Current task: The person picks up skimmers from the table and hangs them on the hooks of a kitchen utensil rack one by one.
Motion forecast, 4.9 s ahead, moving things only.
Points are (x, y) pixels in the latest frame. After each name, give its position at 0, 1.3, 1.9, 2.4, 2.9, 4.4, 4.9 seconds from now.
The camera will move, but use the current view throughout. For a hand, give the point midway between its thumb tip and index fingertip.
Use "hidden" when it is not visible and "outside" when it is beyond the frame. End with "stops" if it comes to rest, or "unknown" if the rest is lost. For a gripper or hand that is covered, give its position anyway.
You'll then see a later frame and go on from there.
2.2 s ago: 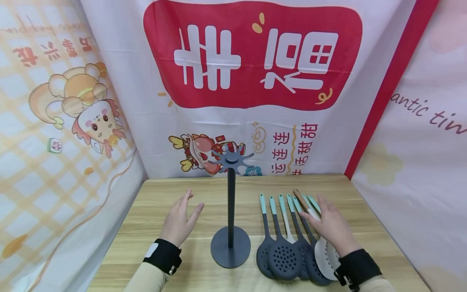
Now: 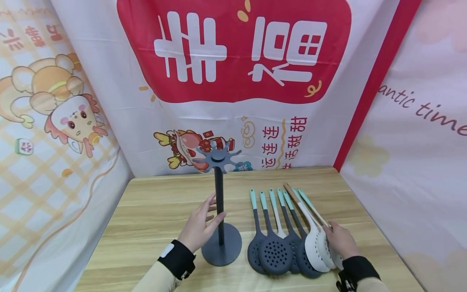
beige skimmer with mint handle: (323, 221) (323, 222) (323, 220) (324, 219) (323, 219) (323, 209) (318, 206)
right hand: (324, 223) (324, 224) (322, 225) (321, 223) (322, 222) (319, 209) (315, 205)

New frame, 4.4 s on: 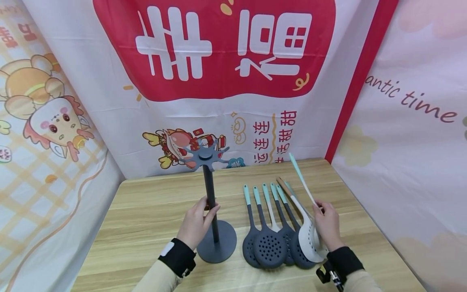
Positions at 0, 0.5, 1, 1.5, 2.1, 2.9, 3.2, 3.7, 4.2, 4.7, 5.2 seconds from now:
beige skimmer with mint handle: (314, 204) (311, 200) (307, 199) (300, 197) (287, 194) (278, 199) (275, 201) (274, 204) stops
right hand: (312, 202) (307, 198) (302, 198) (296, 196) (284, 197) (276, 203) (274, 205) (272, 207) stops

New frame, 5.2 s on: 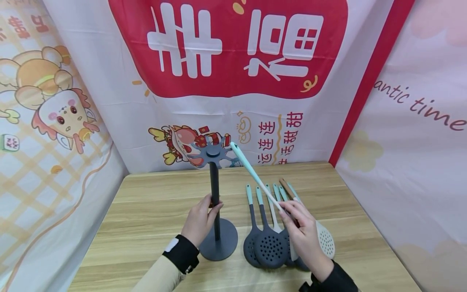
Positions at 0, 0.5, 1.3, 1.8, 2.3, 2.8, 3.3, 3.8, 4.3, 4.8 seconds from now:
beige skimmer with mint handle: (278, 205) (274, 205) (266, 207) (259, 208) (253, 207) (248, 206) (247, 203) (240, 202) (235, 199) (233, 199)
right hand: (275, 207) (271, 208) (264, 211) (257, 213) (251, 215) (244, 212) (242, 207) (235, 205) (229, 204) (228, 204)

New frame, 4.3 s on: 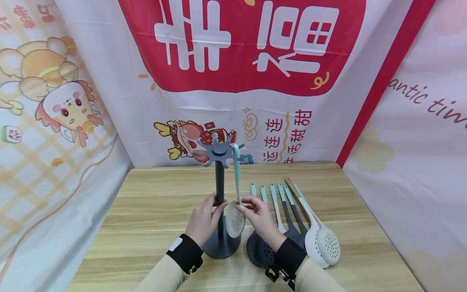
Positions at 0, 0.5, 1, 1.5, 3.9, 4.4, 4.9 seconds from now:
right hand: (233, 202) (232, 202) (242, 201) (260, 199) (310, 214) stops

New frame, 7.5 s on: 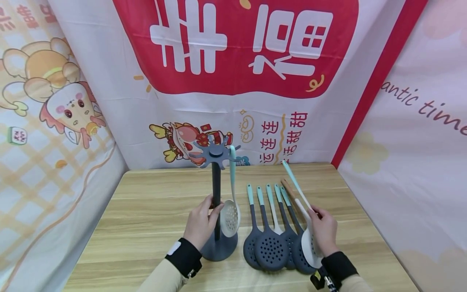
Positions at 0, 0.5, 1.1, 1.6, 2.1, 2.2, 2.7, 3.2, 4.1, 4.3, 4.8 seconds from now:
off-white skimmer with mint handle: (310, 208) (306, 205) (303, 202) (299, 200) (293, 197) (291, 196) (285, 195) (280, 202) (276, 210) (274, 212) (273, 213)
right hand: (307, 207) (302, 203) (298, 200) (294, 198) (289, 197) (288, 196) (283, 197) (278, 205) (275, 216) (274, 218) (272, 219)

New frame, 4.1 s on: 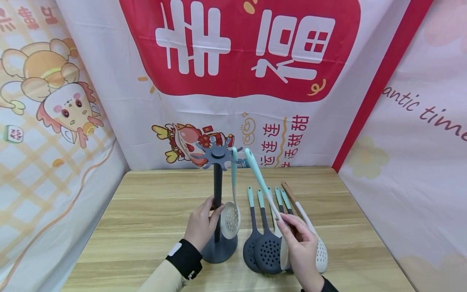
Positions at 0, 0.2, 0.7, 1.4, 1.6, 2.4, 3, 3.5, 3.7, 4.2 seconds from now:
off-white skimmer with mint handle: (277, 213) (275, 214) (274, 215) (274, 217) (273, 217) (271, 218) (269, 219) (266, 219) (264, 220) (261, 221)
right hand: (276, 218) (275, 220) (273, 221) (272, 223) (272, 224) (271, 224) (269, 224) (265, 225) (263, 226) (259, 227)

